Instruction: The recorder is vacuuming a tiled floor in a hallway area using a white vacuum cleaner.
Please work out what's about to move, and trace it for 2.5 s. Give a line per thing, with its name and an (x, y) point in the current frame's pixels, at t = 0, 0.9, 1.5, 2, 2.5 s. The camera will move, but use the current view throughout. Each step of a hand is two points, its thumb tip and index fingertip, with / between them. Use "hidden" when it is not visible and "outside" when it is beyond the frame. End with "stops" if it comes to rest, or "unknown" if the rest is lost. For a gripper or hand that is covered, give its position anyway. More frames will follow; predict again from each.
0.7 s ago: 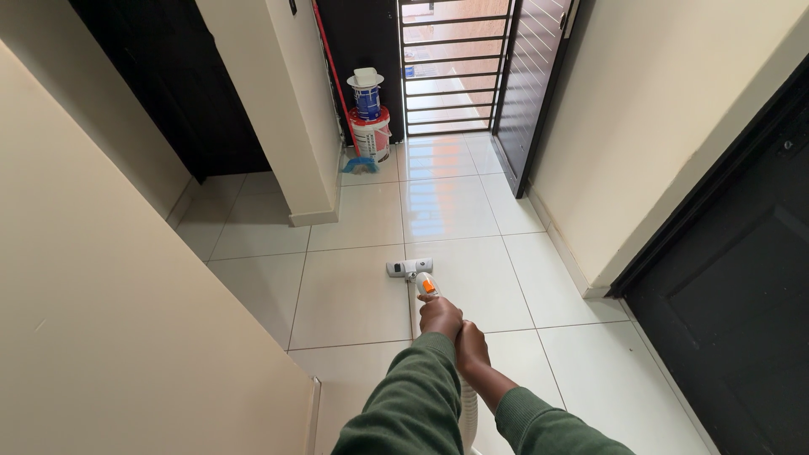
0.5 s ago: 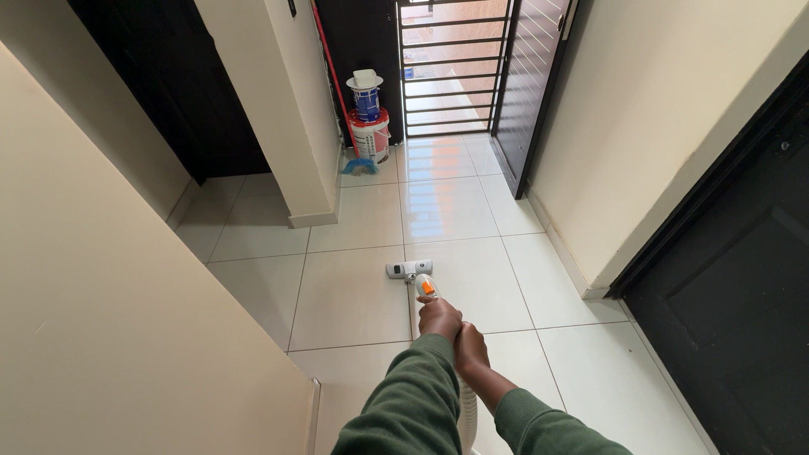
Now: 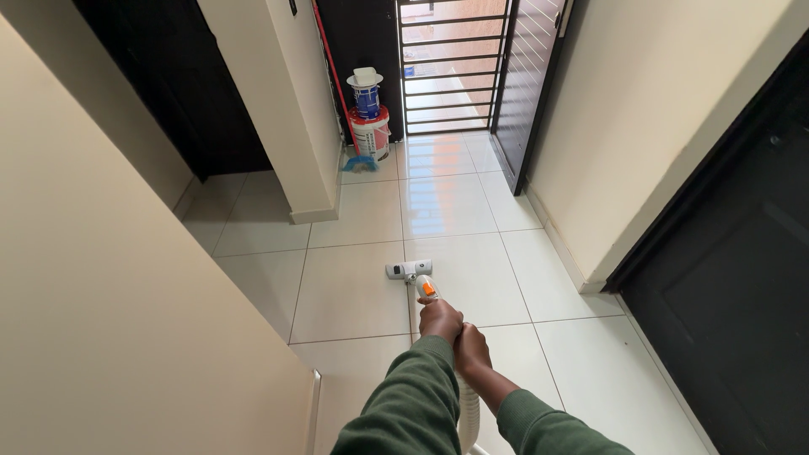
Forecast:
white vacuum cleaner wand with hose and floor head: (429, 289) (448, 321) (457, 331) (436, 318) (436, 310)
left hand: (409, 348)/(373, 332) (481, 338)/(435, 329) (444, 335)/(407, 326) (411, 332)/(378, 324) (406, 327)/(373, 321)
right hand: (452, 335)/(455, 339) (466, 360)/(478, 371) (468, 373)/(482, 384) (442, 356)/(458, 367) (445, 343)/(460, 352)

